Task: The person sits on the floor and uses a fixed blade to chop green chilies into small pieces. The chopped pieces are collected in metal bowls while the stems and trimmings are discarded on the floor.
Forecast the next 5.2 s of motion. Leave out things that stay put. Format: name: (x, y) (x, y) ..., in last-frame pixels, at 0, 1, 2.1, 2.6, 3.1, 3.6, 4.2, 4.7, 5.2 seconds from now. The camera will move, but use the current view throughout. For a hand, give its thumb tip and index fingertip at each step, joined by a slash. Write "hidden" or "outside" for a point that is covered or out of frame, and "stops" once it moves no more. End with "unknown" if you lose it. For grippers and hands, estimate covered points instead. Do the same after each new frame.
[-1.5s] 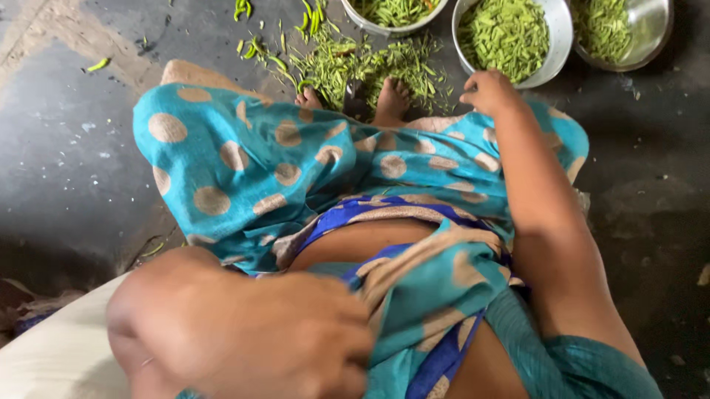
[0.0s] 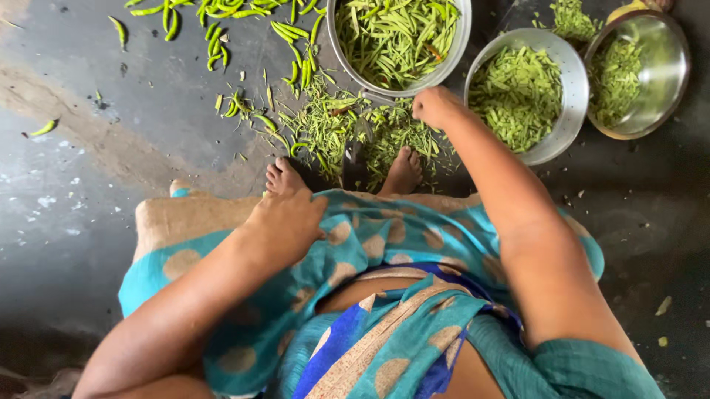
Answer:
small red chili: hidden (398, 85) (376, 110) (256, 96) stops
handful of green pods: hidden hidden (424, 136) (382, 155) (343, 152) (317, 136) (341, 135) (353, 139) (339, 140)
left hand: (318, 240)/(311, 203) (307, 212)/(310, 173) (366, 119)/(371, 117) (364, 144)/(395, 144) (298, 139)/(337, 129) (300, 118)/(310, 130) (358, 137)/(358, 136) (363, 141)/(359, 138) (355, 143)/(353, 141)
right hand: (418, 115)/(418, 114) (399, 80)/(404, 69) (412, 134)/(414, 132) (374, 180)/(371, 167) (358, 169)/(350, 152) (362, 169)/(356, 155) (407, 148)/(402, 145) (389, 144)/(401, 136) (388, 139)/(402, 137)

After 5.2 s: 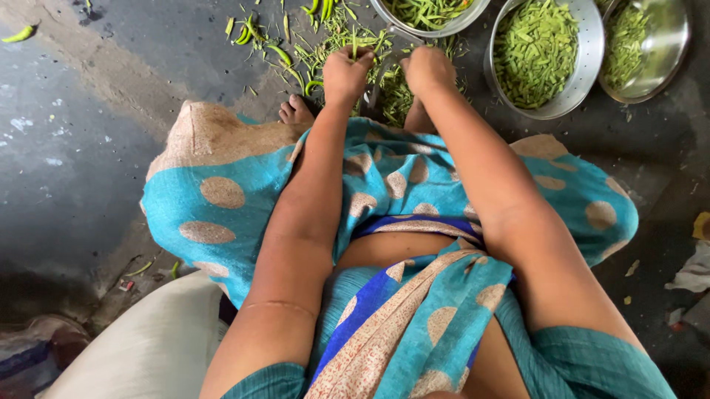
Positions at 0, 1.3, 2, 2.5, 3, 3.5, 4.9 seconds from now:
handful of green pods: (355, 51) (379, 64) (380, 59) (383, 61) (373, 72) (385, 91) (365, 74)
left hand: (373, 55)/(370, 54) (387, 74)/(380, 61) (387, 74)/(384, 70) (390, 78)/(386, 74) (384, 82)/(375, 83) (398, 103)/(388, 95) (370, 73)/(365, 74)
right hand: (404, 61)/(419, 62) (404, 80)/(405, 68) (427, 69)/(427, 56) (411, 82)/(410, 76) (438, 69)/(437, 67) (411, 93)/(407, 87) (450, 60)/(444, 70)

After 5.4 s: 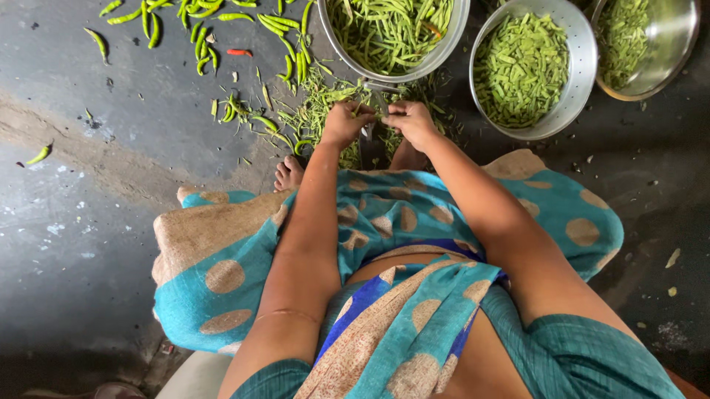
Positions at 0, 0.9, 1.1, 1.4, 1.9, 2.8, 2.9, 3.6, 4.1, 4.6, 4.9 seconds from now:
left hand: (371, 118)/(370, 114) (366, 115)/(368, 112) (373, 112)/(370, 108) (371, 108)/(368, 104) (378, 129)/(375, 124) (381, 117)/(374, 111) (376, 113)/(372, 111) (367, 98)/(363, 99) (370, 120)/(370, 118) (370, 109)/(367, 105) (349, 92)/(347, 95)
right hand: (384, 119)/(386, 112) (422, 98)/(424, 88) (392, 112)/(391, 102) (389, 107)/(384, 102) (401, 112)/(396, 114) (392, 109)/(393, 109) (393, 109)/(395, 107) (388, 99)/(384, 97) (384, 120)/(383, 114) (391, 108)/(387, 105) (400, 86)/(394, 84)

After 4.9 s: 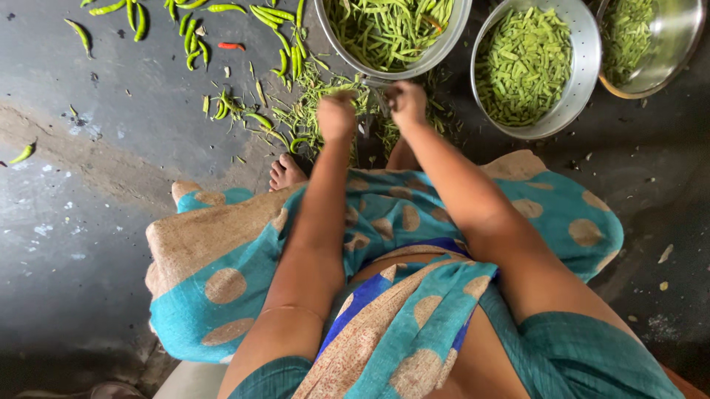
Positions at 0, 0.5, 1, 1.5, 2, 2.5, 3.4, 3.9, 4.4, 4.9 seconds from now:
handful of green pods: (349, 101) (369, 114) (361, 104) (346, 107) (363, 119) (363, 119) (345, 118) (347, 108) (277, 103) (325, 123)
left hand: (346, 90)/(345, 93) (373, 121)/(371, 114) (367, 105)/(367, 102) (350, 103)/(343, 108) (353, 97)/(381, 120) (362, 105)/(376, 122) (345, 119)/(346, 120) (347, 114)/(346, 110) (279, 105)/(282, 101) (328, 126)/(326, 122)
right hand: (398, 83)/(392, 81) (394, 117)/(392, 113) (387, 108)/(384, 104) (458, 57)/(457, 54) (378, 129)/(379, 123) (369, 130)/(368, 121) (363, 122)/(364, 121) (366, 115)/(370, 110) (366, 101)/(361, 98) (341, 120)/(338, 117)

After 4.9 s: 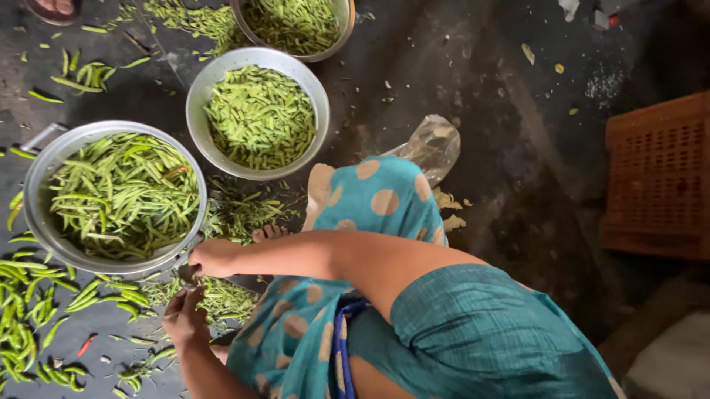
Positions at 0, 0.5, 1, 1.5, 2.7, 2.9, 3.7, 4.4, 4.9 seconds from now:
handful of green pods: (191, 290) (179, 279) (197, 269) (193, 254) (212, 255) (207, 258) (158, 295) (197, 257) (146, 298)
left hand: (195, 289)/(193, 288) (182, 280)/(180, 281) (200, 266)/(198, 263) (195, 258)/(192, 254) (222, 256)/(210, 247) (214, 256)/(214, 253) (156, 285)/(159, 279) (201, 260)/(197, 258) (149, 290)/(145, 284)
right hand: (200, 274)/(197, 273) (195, 245)/(190, 246) (207, 257)/(203, 252) (209, 238)/(204, 236) (216, 254)/(213, 257) (213, 250)/(210, 250) (194, 213)/(193, 214) (210, 242)/(205, 241) (184, 215)/(183, 216)

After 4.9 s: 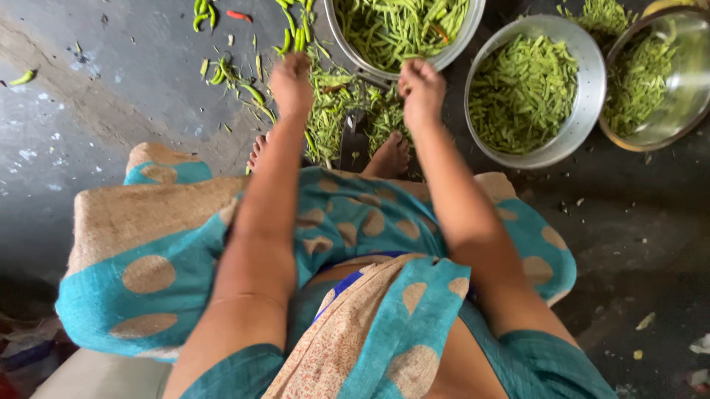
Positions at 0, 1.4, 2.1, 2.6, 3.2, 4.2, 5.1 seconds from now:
handful of green pods: (295, 67) (320, 96) (363, 109) (360, 103) (326, 97) (305, 75) (361, 100)
left hand: (304, 67)/(308, 60) (329, 91)/(330, 82) (363, 111)/(365, 107) (355, 101)/(356, 100) (327, 95)/(332, 91) (309, 74)/(315, 70) (360, 102)/(359, 99)
right hand: (402, 73)/(401, 73) (507, 69)/(523, 60) (383, 106)/(382, 103) (383, 106)/(386, 99) (430, 78)/(431, 79) (418, 80)/(420, 82) (375, 103)/(374, 99)

